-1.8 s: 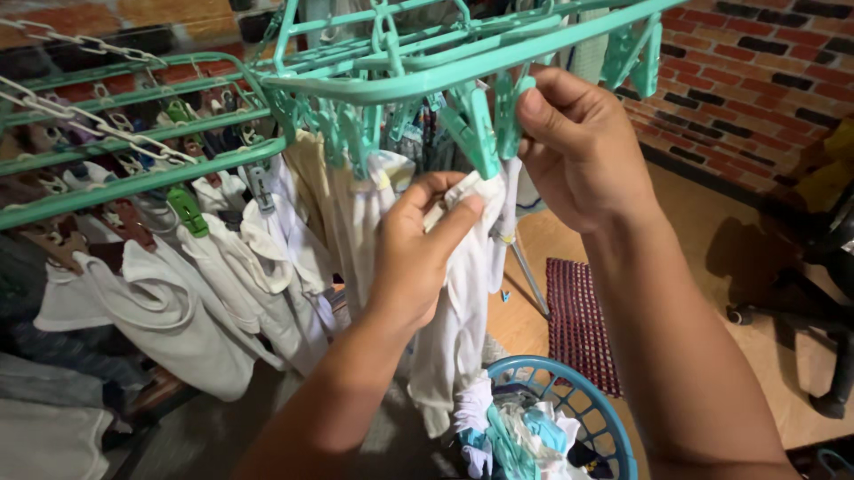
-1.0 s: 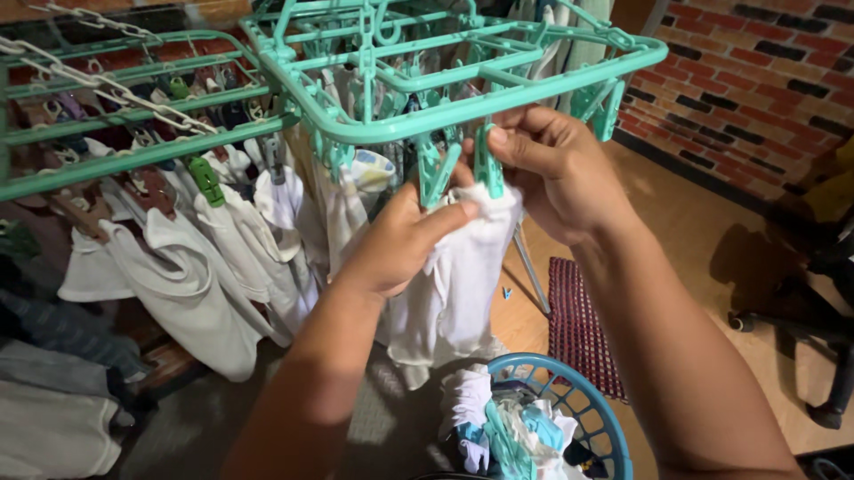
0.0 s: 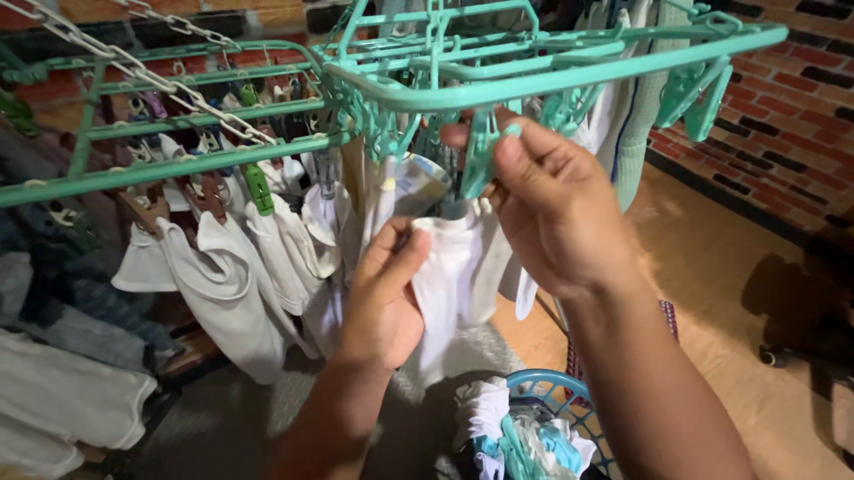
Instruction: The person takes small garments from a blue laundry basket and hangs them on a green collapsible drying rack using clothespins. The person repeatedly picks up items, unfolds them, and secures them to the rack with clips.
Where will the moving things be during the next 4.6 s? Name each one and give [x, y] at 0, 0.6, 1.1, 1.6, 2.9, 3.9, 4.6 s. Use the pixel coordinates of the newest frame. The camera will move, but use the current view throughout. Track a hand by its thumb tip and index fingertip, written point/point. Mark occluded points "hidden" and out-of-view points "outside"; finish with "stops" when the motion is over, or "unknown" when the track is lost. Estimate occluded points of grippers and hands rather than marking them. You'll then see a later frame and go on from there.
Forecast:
small white pants: [456, 273] [477, 286] [462, 273] [431, 279] [356, 261] stops
small turquoise shorts: [518, 449] [518, 449] [518, 449] [518, 449] [574, 430] [519, 378] [535, 394]
crumpled white garment: [547, 453] [547, 453] [547, 453] [547, 453] [547, 453] [619, 422] [570, 452]
mint green hanging clip rack: [494, 56] [508, 72] [559, 92] stops
left hand: [419, 237]/[426, 222] [456, 211]/[450, 198] [460, 265]/[445, 249] [423, 270]/[415, 270] [566, 421]/[570, 402] [513, 352]/[509, 340] [524, 372]/[541, 369]
right hand: [507, 138]/[469, 126] [489, 162]/[482, 148] [494, 309]/[500, 260] [527, 398]/[514, 373] [608, 433]/[606, 430] [642, 439]/[636, 424] [570, 381]/[573, 352]

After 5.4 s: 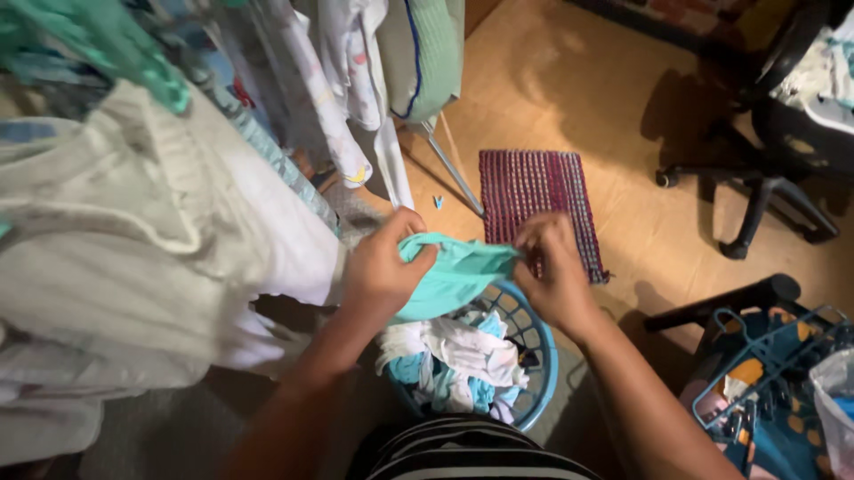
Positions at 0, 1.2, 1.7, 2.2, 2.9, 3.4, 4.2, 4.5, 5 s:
small turquoise shorts: [451, 273] [416, 305] [409, 244] [363, 212] [338, 210] [344, 208] [356, 248] [338, 294] [319, 266]
mint green hanging clip rack: outside outside outside outside [155, 17] [146, 5] outside outside [81, 7]
left hand: [432, 245]/[420, 232] [342, 265]/[339, 252] [329, 176]/[324, 162] [313, 133]/[311, 103] [297, 133]/[278, 119] [303, 130]/[295, 117] [308, 153]/[301, 142] [311, 174]/[301, 160] [274, 152]/[285, 114]
right hand: [518, 265]/[516, 248] [508, 282]/[498, 267] [489, 162]/[467, 160] [323, 21]/outside [280, 24]/[291, 44] [305, 46]/[298, 37] outside/[379, 18] [330, 108]/[300, 83] [292, 112]/[268, 54]

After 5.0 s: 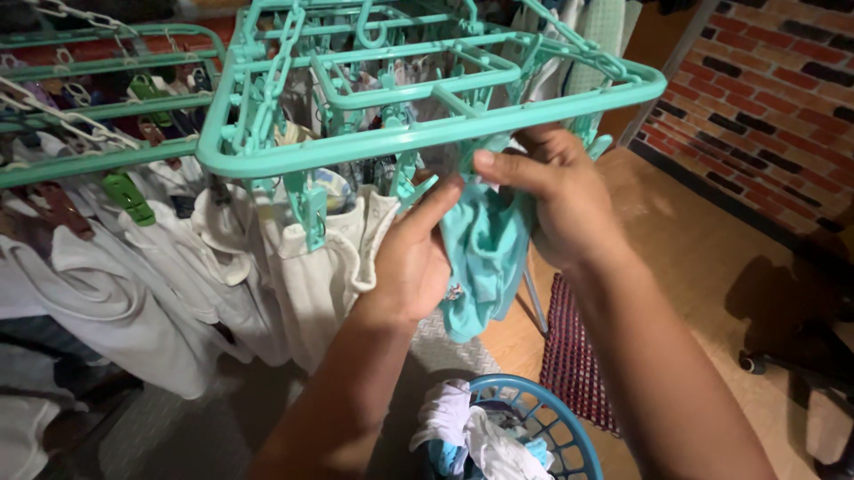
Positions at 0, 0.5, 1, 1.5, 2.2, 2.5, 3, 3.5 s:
small turquoise shorts: [483, 253] [489, 248] [492, 255] [490, 269] [494, 238] [499, 235] [474, 237] [469, 237]
left hand: [447, 185]/[460, 164] [447, 181]/[451, 165] [450, 183]/[444, 174] [485, 227]/[454, 189] [614, 232]/[594, 212] [556, 213]/[547, 208] [535, 200]/[527, 182] [537, 187]/[529, 170]
right hand: [483, 162]/[477, 127] [490, 164]/[480, 144] [491, 164]/[483, 151] [565, 172]/[539, 176] [669, 137]/[635, 132] [617, 105]/[567, 82] [577, 130]/[557, 115] [561, 152]/[555, 127]

